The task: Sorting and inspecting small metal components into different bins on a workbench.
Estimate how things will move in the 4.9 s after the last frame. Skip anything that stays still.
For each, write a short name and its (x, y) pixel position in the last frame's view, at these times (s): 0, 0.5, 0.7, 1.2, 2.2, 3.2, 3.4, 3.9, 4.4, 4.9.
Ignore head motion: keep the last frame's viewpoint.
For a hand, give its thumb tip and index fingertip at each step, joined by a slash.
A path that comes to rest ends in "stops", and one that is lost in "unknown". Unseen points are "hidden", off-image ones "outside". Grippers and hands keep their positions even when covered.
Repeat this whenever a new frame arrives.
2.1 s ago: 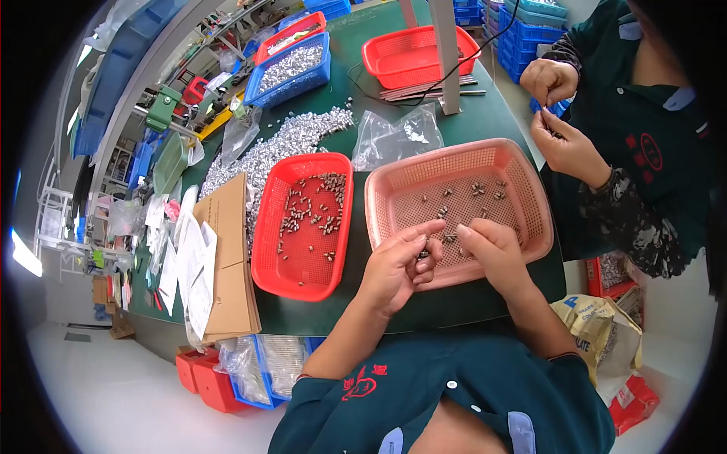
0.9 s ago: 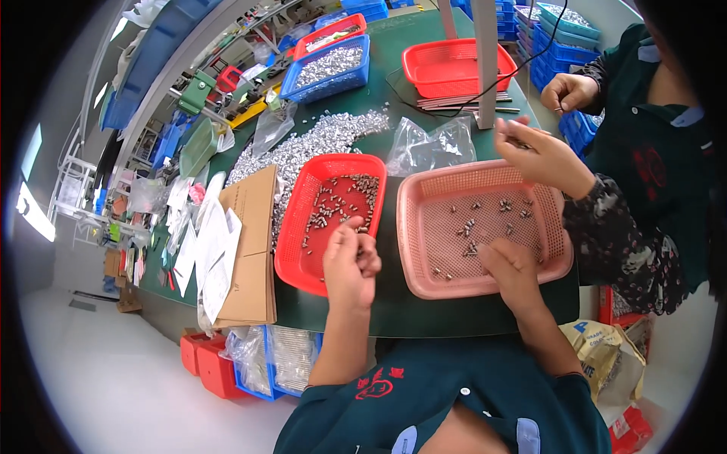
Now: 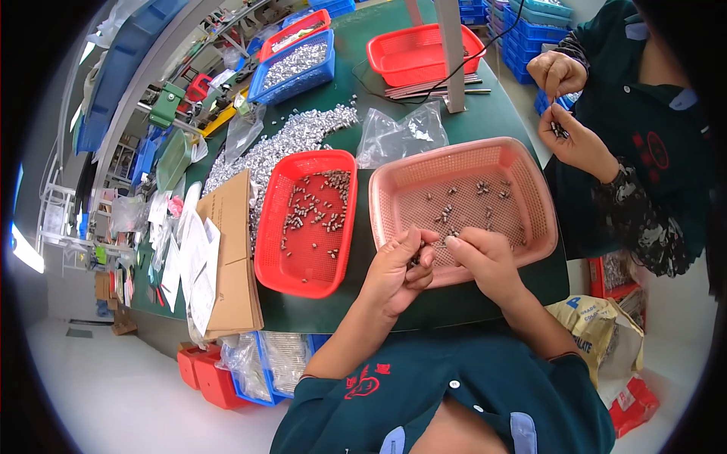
small handful of metal sleeves: (413, 260) (424, 263) (425, 262) (428, 258) (418, 253) hidden hidden hidden (371, 235) (427, 255)
left hand: (411, 228)/(428, 238) (425, 236)/(425, 243) (431, 236)/(429, 244) (427, 238)/(426, 240) (408, 220)/(429, 237) (427, 231)/(437, 232) (431, 236)/(440, 236) (431, 241)/(434, 240) (367, 228)/(368, 210) (422, 227)/(434, 243)

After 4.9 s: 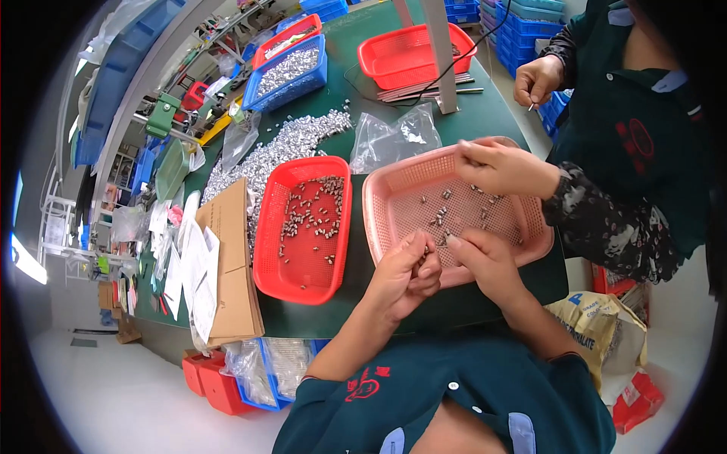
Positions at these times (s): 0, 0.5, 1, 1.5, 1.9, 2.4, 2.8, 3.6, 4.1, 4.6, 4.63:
left hand: (415, 231)/(428, 246) (424, 231)/(432, 250) (430, 241)/(432, 247) (328, 221)/(338, 223) (409, 234)/(428, 236) (424, 238)/(431, 245) (426, 241)/(432, 249) (431, 243)/(438, 245) (422, 245)/(429, 220) stops
right hand: (452, 242)/(462, 260) (446, 253)/(457, 264) (447, 244)/(461, 258) (448, 244)/(457, 262) (451, 242)/(457, 259) (445, 246)/(458, 262) (440, 249)/(448, 267) (461, 234)/(471, 256) (458, 239)/(471, 259) (441, 249)/(453, 267) (439, 250)/(451, 267)

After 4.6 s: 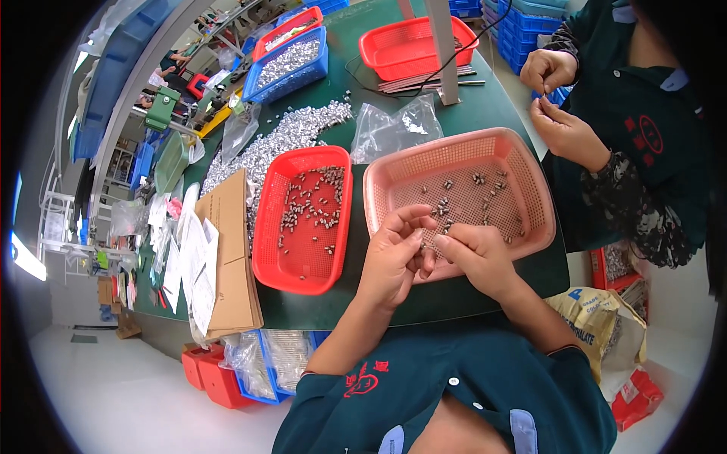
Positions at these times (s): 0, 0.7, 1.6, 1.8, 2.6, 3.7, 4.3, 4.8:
pink plastic mesh basket: (459, 203) (459, 203) (459, 203) (459, 203) (459, 207) (462, 213) (454, 200) (449, 181)
left hand: (420, 233)/(425, 209) (432, 230)/(438, 242) (441, 235)/(444, 260) (441, 243)/(442, 259) (385, 248)/(366, 228) (367, 249)/(376, 211) (388, 227)/(380, 194) (385, 223)/(374, 195)
right hand: (441, 240)/(453, 257) (449, 238)/(463, 254) (445, 250)/(458, 261) (448, 248)/(454, 253) (526, 232)/(534, 235) (541, 216)/(538, 218) (388, 114)/(391, 101) (302, 176)/(297, 160)

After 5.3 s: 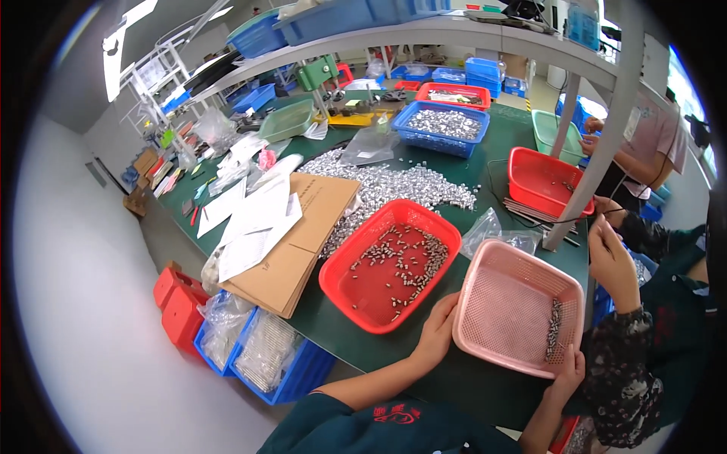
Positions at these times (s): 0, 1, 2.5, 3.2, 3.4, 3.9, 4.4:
pink plastic mesh basket: (519, 309) (517, 328) (532, 309) stops
red plastic mesh basket: (550, 185) (550, 185) (450, 298) (413, 380) (430, 391) (426, 379) (432, 377)
thin metal gauge pin: hidden hidden (563, 357) (489, 387) (496, 393) (493, 386) (502, 380)
handful of metal sleeves: hidden (659, 253) (524, 309) (469, 410) (481, 414) (474, 398) hidden
left hand: (454, 309)/(458, 295) (444, 319)/(450, 312) (361, 300)/(371, 251) (335, 365)/(346, 341) (358, 378)/(365, 358) (469, 404)/(479, 393) (463, 435)/(463, 429)
right hand: (570, 341)/(565, 339) (567, 361)/(562, 364) (577, 354)/(569, 356) (498, 386)/(501, 385) (505, 391)/(509, 391) (504, 387)/(505, 386) (512, 383)/(510, 384)

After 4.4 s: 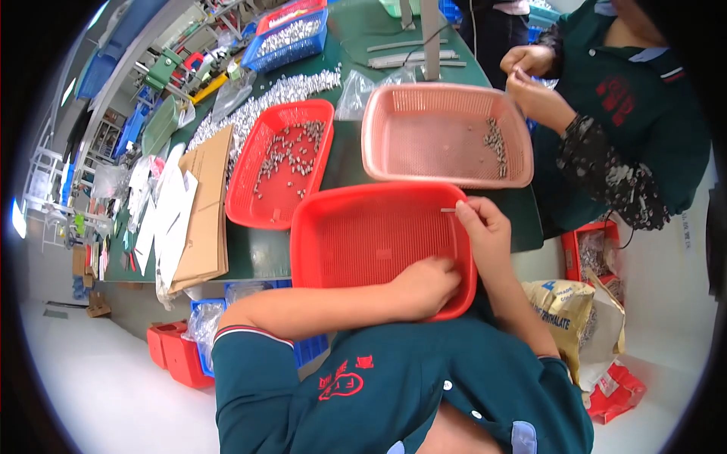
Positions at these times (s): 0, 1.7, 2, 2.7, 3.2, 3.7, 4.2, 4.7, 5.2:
thin metal gauge pin: (449, 210) (408, 215) (406, 213) (409, 211) (418, 207) (412, 201) (405, 203) stops
handful of metal sleeves: hidden (397, 237) (392, 240) (387, 241) (302, 204) (373, 231) (384, 239) (379, 246) (353, 228)
left hand: (452, 292)/(448, 285) (384, 195)/(394, 232) (392, 192)/(394, 229) (396, 197)/(390, 229) (287, 164)/(305, 188) (379, 183)/(390, 186) (384, 190)/(398, 197) (388, 193)/(399, 198) (393, 194)/(402, 202)
right hand: (461, 207)/(461, 211) (423, 209)/(427, 210) (420, 209)/(429, 209) (417, 206)/(424, 212) (430, 195)/(434, 212) (423, 194)/(427, 203) (419, 197)/(420, 201) (423, 197)/(428, 199) (415, 204)/(425, 207)

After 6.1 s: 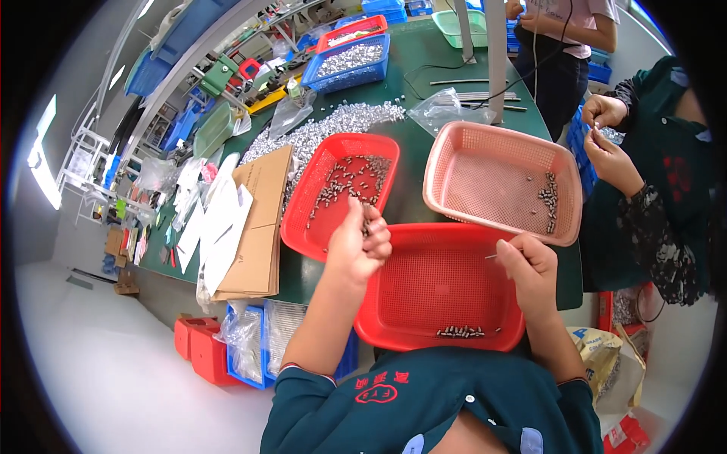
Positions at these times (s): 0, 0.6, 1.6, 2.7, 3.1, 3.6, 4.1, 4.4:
thin metal gauge pin: (491, 257) (475, 260) hidden (481, 263) (480, 261) (475, 261) stops
handful of metal sleeves: (366, 229) (442, 274) (441, 293) (371, 233) (429, 260) (443, 282) (444, 287) (442, 267)
left hand: (359, 200)/(377, 216) (450, 245)/(459, 250) (458, 252)/(468, 263) (359, 202)/(388, 214) (436, 235)/(452, 231) (453, 246)/(462, 255) (458, 247)/(460, 259) (461, 252)/(458, 261)
right hand: (503, 244)/(503, 262) (488, 250)/(490, 264) (480, 266)/(487, 269) (491, 257)/(494, 270) (489, 253)/(492, 267) (486, 254)/(488, 264) (479, 260)/(486, 267) (479, 263)/(486, 270)

